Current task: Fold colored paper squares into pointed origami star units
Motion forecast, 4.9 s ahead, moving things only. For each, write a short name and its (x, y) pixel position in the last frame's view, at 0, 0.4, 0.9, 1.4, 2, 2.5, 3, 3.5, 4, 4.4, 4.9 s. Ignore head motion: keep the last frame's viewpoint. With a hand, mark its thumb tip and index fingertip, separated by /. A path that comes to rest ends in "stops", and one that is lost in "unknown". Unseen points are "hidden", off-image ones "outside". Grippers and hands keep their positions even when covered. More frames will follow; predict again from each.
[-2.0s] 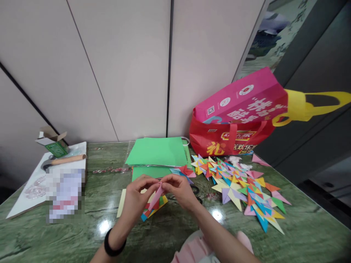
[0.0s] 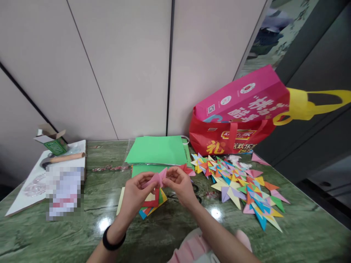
pink folded paper unit: (159, 179) (159, 181) (159, 181) (159, 180) (158, 179) (156, 182) (154, 179) (155, 179) (155, 183) (155, 180) (155, 185)
left hand: (159, 182)/(157, 176) (157, 177)/(159, 184) (158, 179)/(156, 180) (159, 180)/(157, 178) (160, 182)/(158, 177) (159, 182)/(159, 185) (155, 180)/(156, 182) (157, 183)/(156, 182) (152, 180)/(150, 177) (153, 178)/(149, 175) (157, 179)/(156, 180)
right hand: (163, 181)/(168, 174) (161, 183)/(164, 178) (159, 188)/(161, 181) (159, 184)/(162, 176) (165, 176)/(164, 181) (160, 186)/(159, 178) (165, 181)/(161, 177) (163, 184)/(161, 182) (163, 183)/(160, 180) (165, 182)/(166, 178) (162, 185)/(163, 182)

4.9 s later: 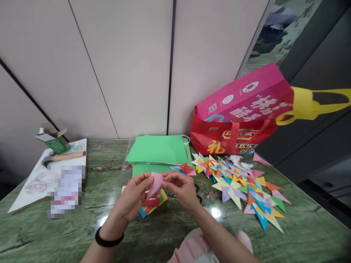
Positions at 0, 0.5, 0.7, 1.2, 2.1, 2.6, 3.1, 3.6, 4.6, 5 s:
pink folded paper unit: (155, 183) (157, 175) (158, 175) (159, 177) (161, 179) (161, 180) (163, 180) (166, 182) (162, 178) (163, 177)
left hand: (157, 178)/(156, 179) (154, 176)/(152, 178) (155, 177)/(153, 179) (157, 178)/(155, 180) (159, 178)/(158, 177) (159, 180)/(156, 181) (161, 181)/(159, 179) (170, 190)/(165, 199) (160, 184)/(160, 188) (167, 186)/(163, 197)
right hand: (163, 184)/(164, 181) (162, 182)/(165, 175) (162, 180)/(163, 177) (163, 179)/(166, 178) (159, 184)/(165, 175) (159, 186)/(160, 183) (159, 184)/(162, 181) (161, 180)/(165, 185) (162, 180)/(162, 177) (165, 176)/(169, 174)

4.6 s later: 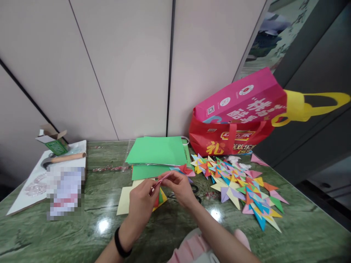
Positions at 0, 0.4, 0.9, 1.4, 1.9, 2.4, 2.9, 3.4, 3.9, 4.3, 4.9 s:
pink folded paper unit: (162, 179) (163, 178) (178, 164) (178, 173) (176, 177) stops
small green paper square: hidden hidden (161, 197) (161, 197) (161, 197) (161, 197) (161, 197) (161, 197) (161, 197) (152, 198) (150, 195)
cream and red paper squares: (151, 197) (151, 197) (151, 197) (148, 193) (147, 192) (148, 193) (149, 193) (149, 194) (145, 188) (149, 184) (149, 185)
left hand: (160, 185)/(160, 188) (166, 187)/(163, 197) (140, 205)/(146, 185) (137, 204)/(143, 192) (136, 185)/(139, 189) (142, 208)/(147, 190) (150, 206)/(150, 185) (145, 201)/(149, 186) (149, 196)/(153, 180) (148, 190)/(150, 182) (144, 190)/(150, 184)
right hand: (162, 181)/(162, 178) (165, 177)/(169, 175) (179, 167)/(181, 161) (181, 168)/(180, 165) (155, 195)/(155, 174) (167, 191)/(161, 184) (165, 200)/(159, 192) (163, 201)/(158, 195) (154, 196)/(151, 184) (165, 197)/(156, 188) (162, 199)/(148, 187)

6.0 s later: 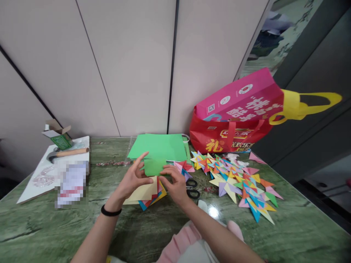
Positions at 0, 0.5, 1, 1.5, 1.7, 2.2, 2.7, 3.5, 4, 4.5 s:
small green paper square: (155, 167) (158, 170) (158, 172) stops
left hand: (155, 180)/(149, 153) (154, 170)/(151, 168) (156, 173)/(154, 163) (156, 171)/(155, 166) (156, 172)/(154, 166) (156, 171)/(154, 167) (156, 171)/(154, 166) (158, 172)/(156, 167) (158, 172)/(156, 169) (161, 174)/(158, 168)

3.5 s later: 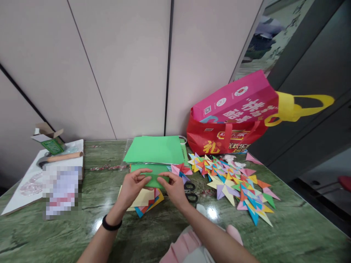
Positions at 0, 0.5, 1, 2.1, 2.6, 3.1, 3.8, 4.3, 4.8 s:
small green paper square: (154, 180) (154, 181) (155, 180) (157, 178) (158, 177) (155, 175) (151, 173) (154, 177) (157, 174)
left hand: (154, 178)/(152, 172) (154, 178)/(152, 173) (158, 180)/(155, 173) (159, 181)/(154, 183) (159, 181)/(154, 183) (156, 179)/(153, 179) (149, 176)/(142, 178) (155, 180)/(144, 184) (156, 177)/(156, 182)
right hand: (159, 178)/(158, 177) (159, 178)/(158, 176) (160, 177)/(159, 176) (159, 178)/(161, 168) (156, 184)/(159, 174) (158, 180)/(161, 175) (163, 176)/(165, 172) (162, 178)/(159, 171) (163, 179)/(155, 175)

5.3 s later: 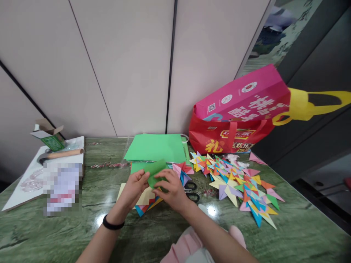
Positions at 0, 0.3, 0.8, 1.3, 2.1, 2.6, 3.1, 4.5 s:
small green paper square: (155, 171) (156, 171) (161, 172) (161, 174) (160, 175) (160, 174) (157, 175) (158, 171)
left hand: (155, 174)/(153, 176) (155, 173)/(156, 171) (159, 182)/(157, 172) (158, 180)/(154, 176) (160, 182)/(158, 180) (159, 182)/(157, 180) (158, 186)/(157, 180) (160, 180)/(161, 181)
right hand: (154, 188)/(153, 188) (158, 182)/(157, 183) (161, 177)/(161, 180) (161, 177)/(163, 176) (160, 179)/(162, 178) (160, 179)/(161, 178) (158, 181)/(159, 180) unknown

